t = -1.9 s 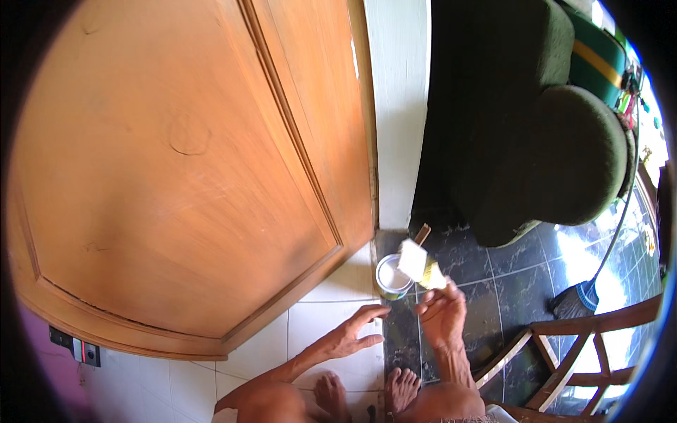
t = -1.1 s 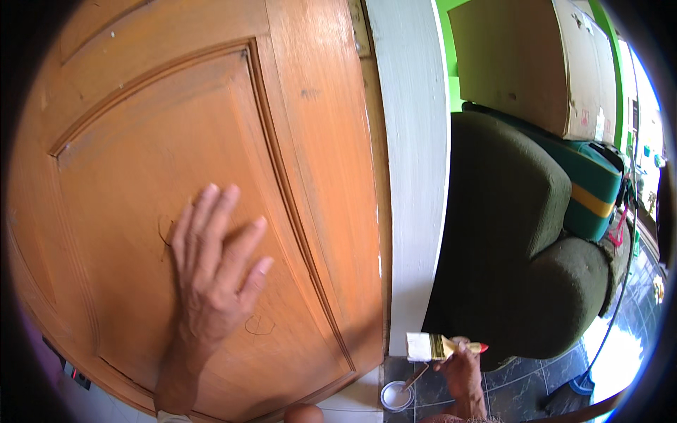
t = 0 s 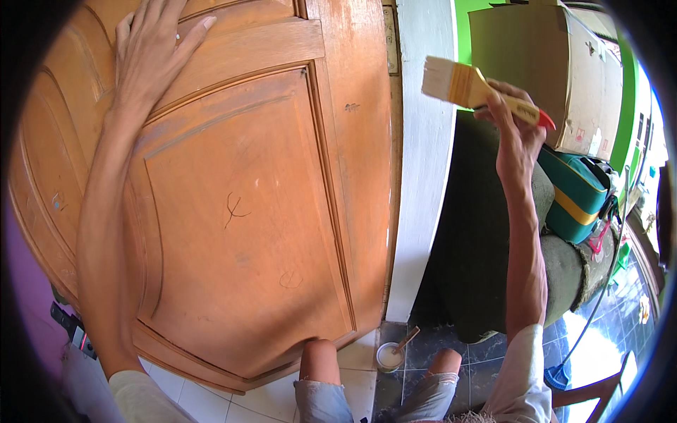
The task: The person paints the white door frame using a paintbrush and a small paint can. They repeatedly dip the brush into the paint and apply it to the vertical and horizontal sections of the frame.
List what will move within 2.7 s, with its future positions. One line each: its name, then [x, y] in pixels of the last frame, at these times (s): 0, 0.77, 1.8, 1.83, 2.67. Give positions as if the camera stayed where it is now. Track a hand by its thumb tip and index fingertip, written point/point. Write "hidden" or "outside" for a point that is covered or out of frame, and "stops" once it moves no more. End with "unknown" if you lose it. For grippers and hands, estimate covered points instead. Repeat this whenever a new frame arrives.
paintbrush with red-tipped wooden handle: [481, 91] [455, 69] [462, 71] [465, 67] [437, 93]
left hand: [202, 20]/outside [210, 30]/[205, 22] [208, 33]/[207, 24] [208, 32]/[207, 24] [209, 37]/[205, 36]
right hand: [493, 95]/[490, 84] [456, 67]/[457, 60] [466, 70]/[467, 61] [467, 68]/[468, 58] [437, 93]/[433, 82]

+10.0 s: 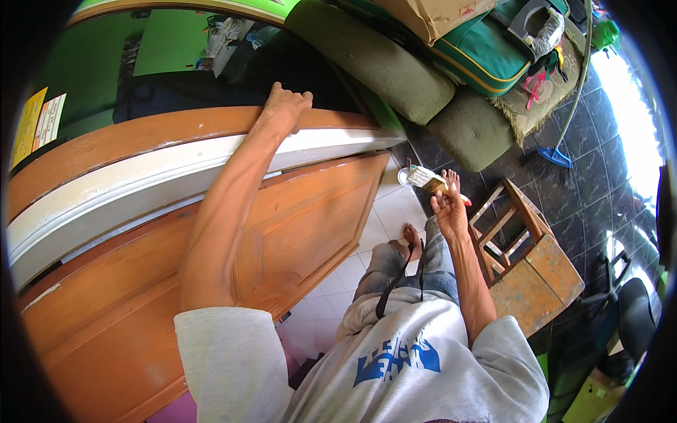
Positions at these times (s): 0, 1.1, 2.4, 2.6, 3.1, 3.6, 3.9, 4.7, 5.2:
paintbrush with red-tipped wooden handle: [438, 186] [333, 155] [296, 161] [286, 161] [267, 160] [254, 164] [247, 163] [219, 166] [210, 166]
left hand: [288, 126]/[300, 101] [350, 277]/[350, 272] [352, 268]/[354, 263] [354, 268]/[356, 262] [355, 264]/[357, 259] [356, 261]/[357, 255] [356, 260]/[358, 255] [355, 259]/[355, 253] [359, 258]/[362, 254]
right hand: [453, 186]/[448, 188] [341, 165]/[344, 155] [302, 170]/[305, 157] [294, 170]/[296, 157] [276, 171]/[278, 156] [262, 175]/[267, 158] [255, 177]/[260, 158] [226, 181]/[231, 159] [221, 179]/[218, 157]

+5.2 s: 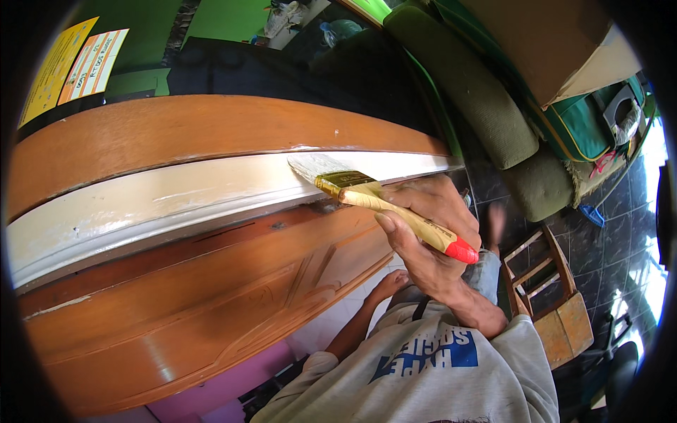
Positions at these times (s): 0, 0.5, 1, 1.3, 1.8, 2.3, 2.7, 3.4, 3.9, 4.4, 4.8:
paintbrush with red-tipped wooden handle: [370, 199] [360, 207] [391, 234] [376, 228] [386, 208] [404, 192] [409, 191] [427, 184] [402, 179] [390, 180] [399, 180]
right hand: [378, 217]/[389, 194] [366, 226]/[376, 202] [398, 249]/[408, 223] [383, 240]/[393, 219] [391, 232]/[399, 214] [411, 208]/[414, 198] [424, 197]/[427, 187] [455, 167]/[438, 182] [426, 163]/[409, 174] [423, 159]/[404, 173] [428, 162]/[409, 175]

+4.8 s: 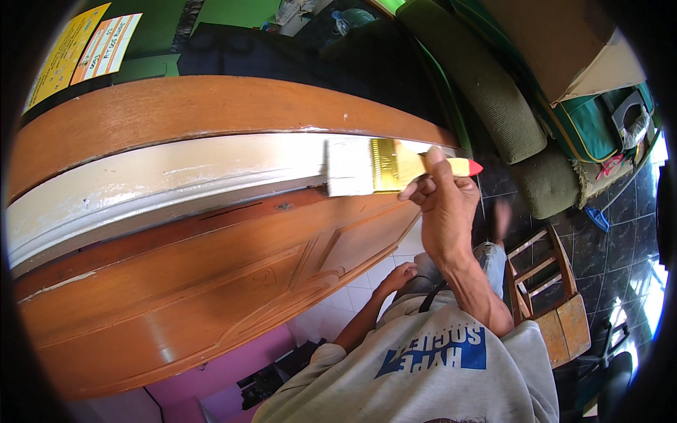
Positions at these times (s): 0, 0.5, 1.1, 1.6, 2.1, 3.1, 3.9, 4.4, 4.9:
paintbrush with red-tipped wooden handle: [405, 166] [414, 167] [449, 168] [419, 200] [417, 196] [439, 183] stops
right hand: [434, 149]/[415, 161] [439, 152]/[421, 163] [458, 161]/[452, 167] [425, 221]/[431, 203] [421, 221]/[427, 201] [443, 195]/[445, 180] [447, 189]/[447, 176] stops

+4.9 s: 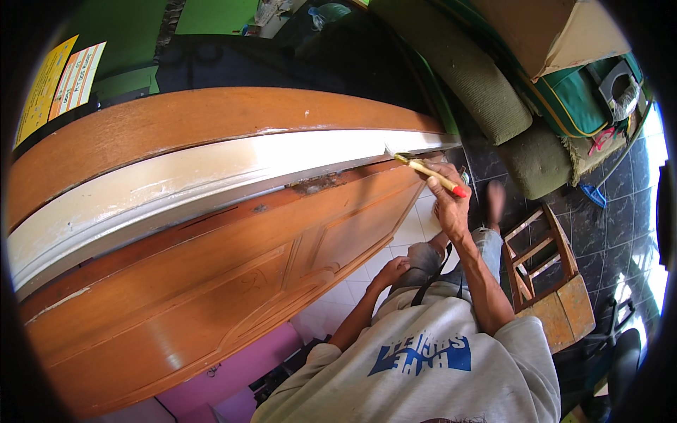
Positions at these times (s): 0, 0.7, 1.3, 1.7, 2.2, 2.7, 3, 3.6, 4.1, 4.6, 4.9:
paintbrush with red-tipped wooden handle: [421, 168] [414, 171] [415, 163] [399, 171] [401, 159] [441, 155] [400, 169] [431, 158] [413, 166] [439, 165] [449, 166]
right hand: [431, 178]/[429, 165] [421, 186]/[420, 173] [416, 167]/[420, 158] [400, 175]/[403, 161] [425, 151]/[411, 153] [446, 152]/[442, 155] [401, 168]/[402, 162] [443, 151]/[435, 154] [432, 167]/[425, 161] [457, 179]/[452, 167] [462, 184]/[462, 172]

